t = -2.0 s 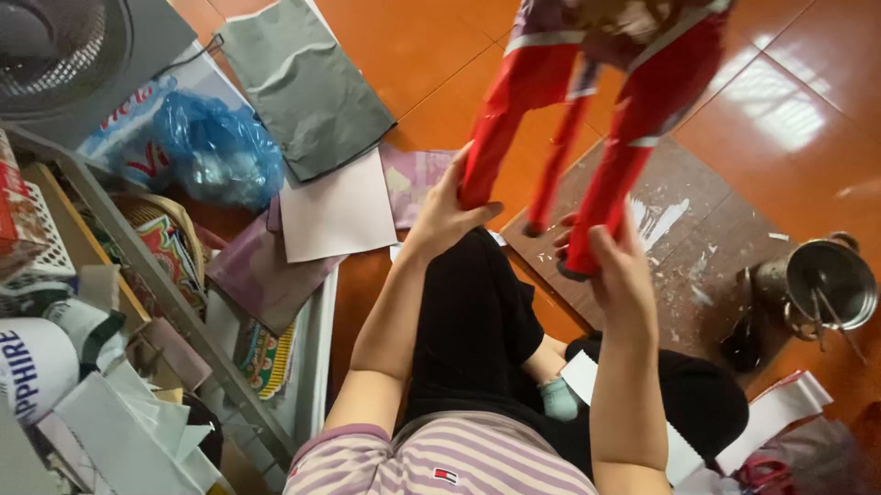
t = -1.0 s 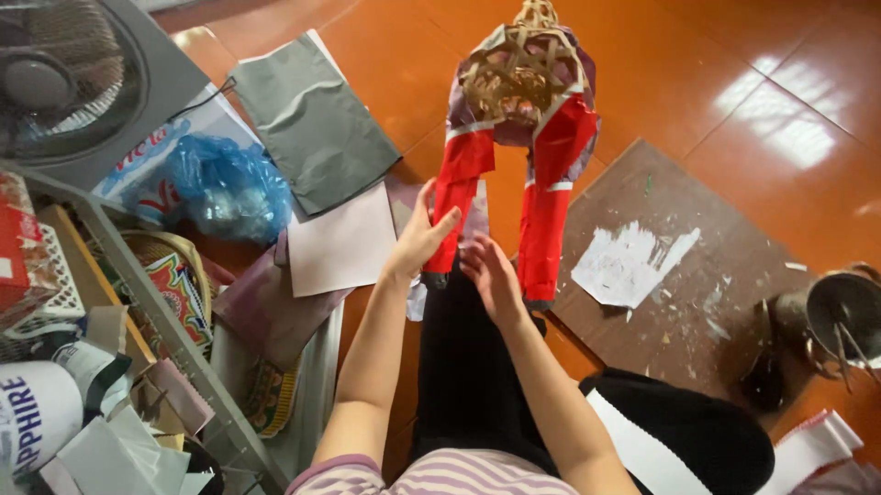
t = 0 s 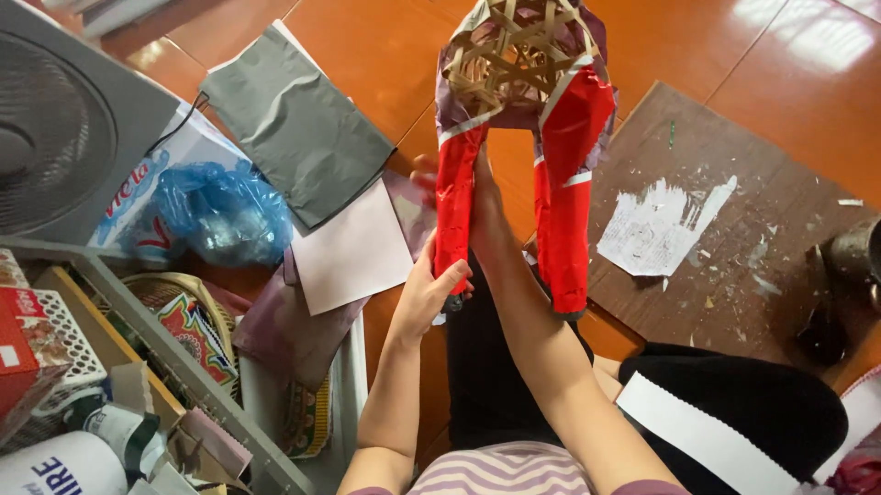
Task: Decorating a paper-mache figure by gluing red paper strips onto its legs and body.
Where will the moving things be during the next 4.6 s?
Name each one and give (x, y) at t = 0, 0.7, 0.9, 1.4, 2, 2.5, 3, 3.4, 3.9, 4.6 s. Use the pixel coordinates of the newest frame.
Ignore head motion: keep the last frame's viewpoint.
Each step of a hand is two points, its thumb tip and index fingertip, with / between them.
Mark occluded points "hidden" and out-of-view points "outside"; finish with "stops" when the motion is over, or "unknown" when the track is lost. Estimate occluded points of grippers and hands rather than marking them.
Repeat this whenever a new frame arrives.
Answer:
woven bamboo animal figure with red legs: (520, 117) (523, 128) (517, 129) (501, 119) stops
red paper strip with white back: (709, 437) (709, 437) (709, 437) (709, 437) outside (750, 449) (761, 451) (711, 455) (679, 484) (650, 481)
left hand: (466, 260)/(446, 224) (457, 264)/(430, 221) (454, 264)/(432, 221) (477, 323)/(479, 330) (599, 357)/(619, 320) (560, 293)/(549, 270) (590, 327)/(597, 290) (634, 408)/(635, 407) (656, 428)/(654, 409) (654, 443)/(626, 432)
right hand: (485, 144)/(440, 148) (503, 166)/(485, 144) (485, 160)/(471, 134) (636, 335)/(637, 337) (627, 392)/(642, 381) (724, 468)/(724, 457) (715, 454)/(711, 447) (663, 416)/(664, 413) (663, 410)/(665, 433) (713, 409)/(712, 437)

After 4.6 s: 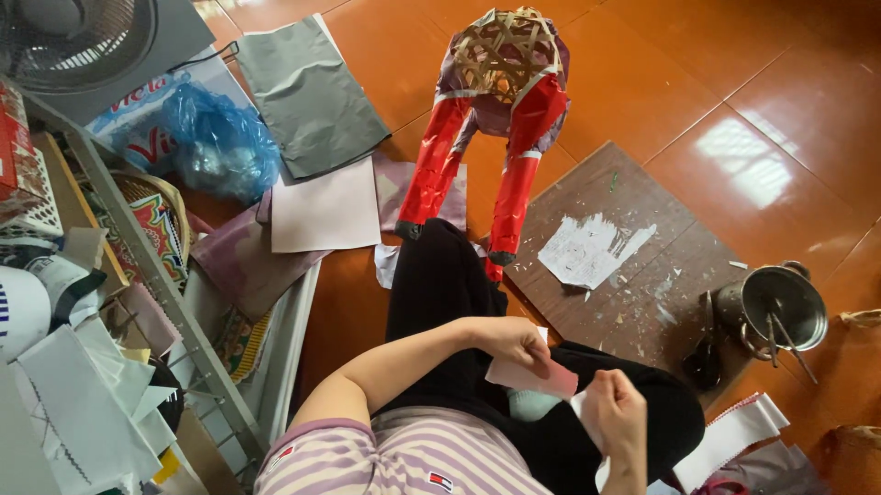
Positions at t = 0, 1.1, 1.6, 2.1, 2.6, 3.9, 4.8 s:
red paper strip with white back: (534, 375) (559, 334) (587, 269) (609, 260) (597, 257) (590, 263) (591, 263)
red paper strip with white back: (589, 419) (459, 408) (476, 359) (599, 258) stops
pair of glue sticks: (783, 342) (783, 342) (783, 342) (793, 321) (779, 324) (620, 246) (645, 221)
left hand: (547, 376)/(528, 370) (558, 345)/(568, 312) (563, 305)/(574, 274) (542, 273)/(543, 261) (537, 279)/(533, 276) (554, 297)/(550, 292) (547, 296)/(555, 293)
right hand: (601, 373)/(597, 396) (482, 348)/(477, 335) (623, 248)/(626, 239) (767, 331)/(818, 350) (765, 351)/(767, 354) (614, 296)/(625, 270) (635, 264)/(650, 245)

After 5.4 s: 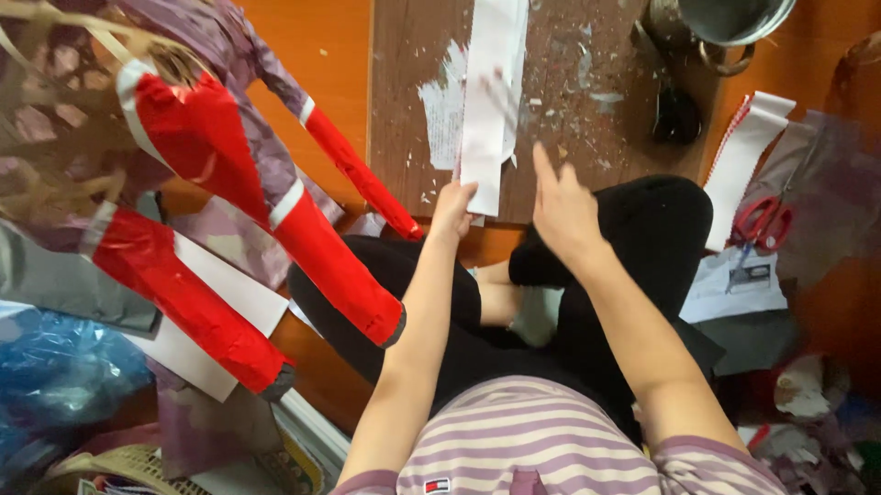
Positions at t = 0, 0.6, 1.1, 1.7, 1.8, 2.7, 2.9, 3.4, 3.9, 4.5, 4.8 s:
red paper strip with white back: (489, 103) (488, 96) (488, 103) (497, 128) (509, 170) (342, 466) (340, 357) (179, 198) (119, 245) (178, 222) (192, 215)
pair of glue sticks: (507, 107) (521, 228) (555, 228) (719, 39) stops
left hand: (479, 181)/(473, 177) (475, 161)/(483, 162) (477, 160)/(485, 158) (506, 191)/(501, 170) (526, 197)/(515, 184) (233, 441)/(239, 430) (289, 320)/(296, 308) (135, 253)/(125, 242) (48, 299)/(62, 299) (134, 238)/(132, 215) (117, 209)/(134, 214)
right hand: (545, 190)/(539, 146) (568, 291)/(548, 257) (582, 282)/(580, 258) (612, 133)/(635, 176) (544, 243)/(540, 240) outside (346, 441)/(365, 430) (119, 213)/(176, 220) (149, 193)/(185, 195) (224, 204)/(243, 223) (243, 194)/(256, 216)

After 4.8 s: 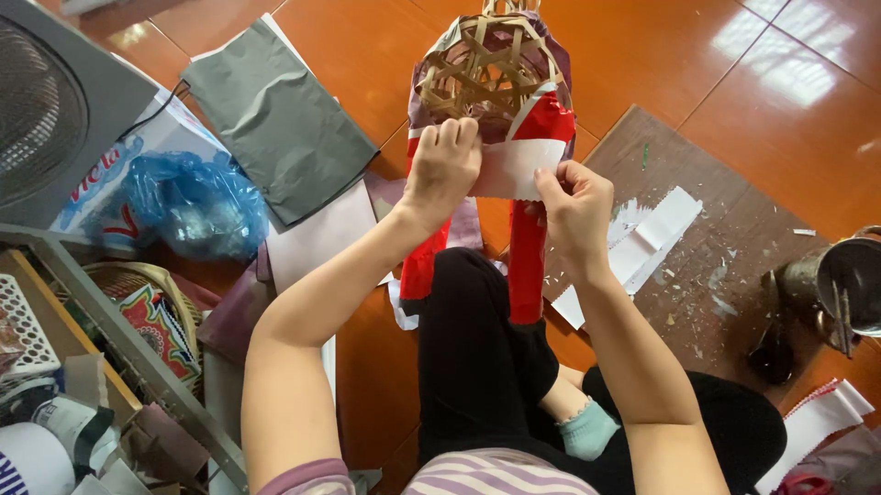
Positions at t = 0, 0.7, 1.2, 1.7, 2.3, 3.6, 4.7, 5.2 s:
woven bamboo animal figure with red legs: (493, 127) (493, 127) (515, 125) (517, 123) (520, 121) (509, 130) (488, 132) (470, 124)
red paper strip with white back: (502, 165) (444, 119) (454, 127) (456, 121) (460, 126) (447, 132) (437, 136) (430, 137)
left hand: (471, 134)/(469, 142) (460, 128)/(452, 119) (424, 104)/(434, 108) (432, 80)/(440, 84) (436, 73)/(431, 67) (451, 187)/(408, 135) (453, 277)/(425, 223) (521, 459)/(536, 435)
right hand: (544, 174)/(537, 191) (443, 95)/(442, 129) (478, 145)/(503, 106) (490, 143)/(501, 105) (486, 149)/(497, 105) (462, 125)/(512, 58) (508, 297)/(551, 225) (606, 332)/(621, 303)

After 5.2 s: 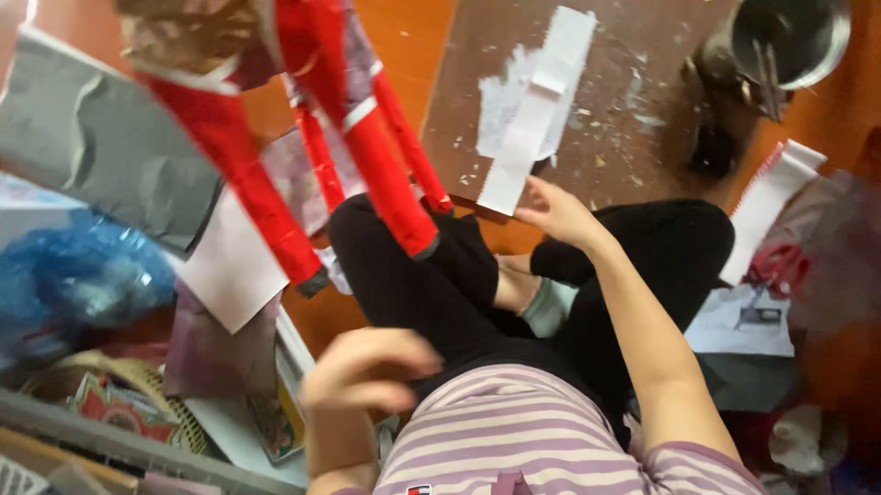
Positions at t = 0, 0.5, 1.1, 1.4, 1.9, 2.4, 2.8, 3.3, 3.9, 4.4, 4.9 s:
pair of glue sticks: (768, 80) (768, 80) (762, 64) (737, 63) (642, 55) (565, 49) (562, 73) (546, 144) (538, 165) (535, 208) (558, 214)
left hand: (411, 408)/(430, 373) (512, 201)/(482, 172) (511, 174)/(492, 150) (502, 161)/(500, 155) (513, 166)/(511, 160) (512, 185)/(512, 168) (510, 189)/(513, 170) (511, 188)/(513, 172) (512, 187)/(510, 175) (515, 161)/(520, 167) (510, 145)/(522, 148)
right hand: (514, 214)/(523, 176) (518, 154)/(533, 99) (745, 106)/(754, 92) (705, 118)/(694, 110) (603, 149)/(607, 128) (576, 119)/(579, 78) (572, 138)/(577, 100) (565, 214)/(567, 176) (562, 236)/(564, 193) (557, 271)/(555, 235) (578, 279)/(580, 244)

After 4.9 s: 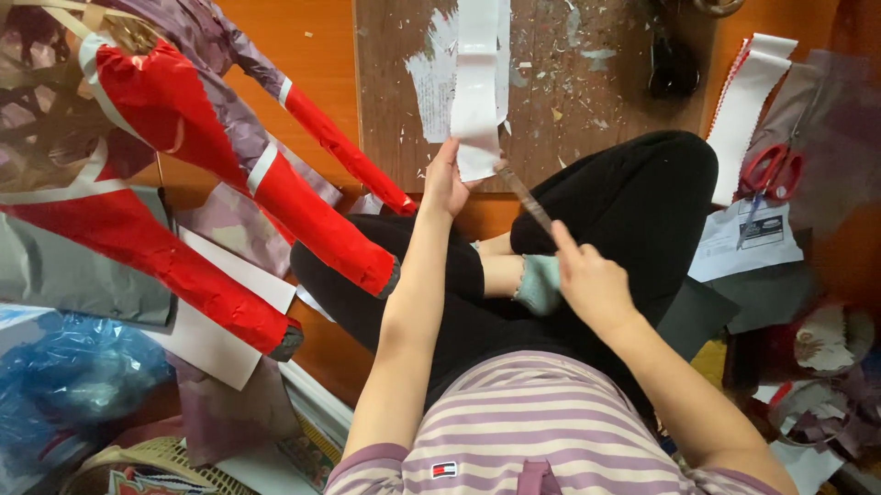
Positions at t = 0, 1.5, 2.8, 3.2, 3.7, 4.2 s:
woven bamboo animal figure with red legs: (138, 124) (138, 124) (166, 136) (211, 148) (193, 109) (215, 92)
red paper strip with white back: (76, 216) (76, 216) (73, 204) (100, 199) (91, 142) (139, 114)
red paper strip with white back: (476, 80) (506, 153) (528, 176) (424, 177) (368, 128) (363, 145)
pair of glue sticks: (524, 197) outside stops
left hand: (459, 131)/(472, 128) (489, 171)/(509, 161) (379, 226)/(319, 187) (393, 291)/(351, 229) (322, 244)/(330, 202) (215, 162)/(265, 112)
right hand: (562, 258)/(555, 223) outside (536, 181)/(539, 155) (430, 163)/(427, 133) (377, 135)/(369, 101) (415, 152)/(407, 116)

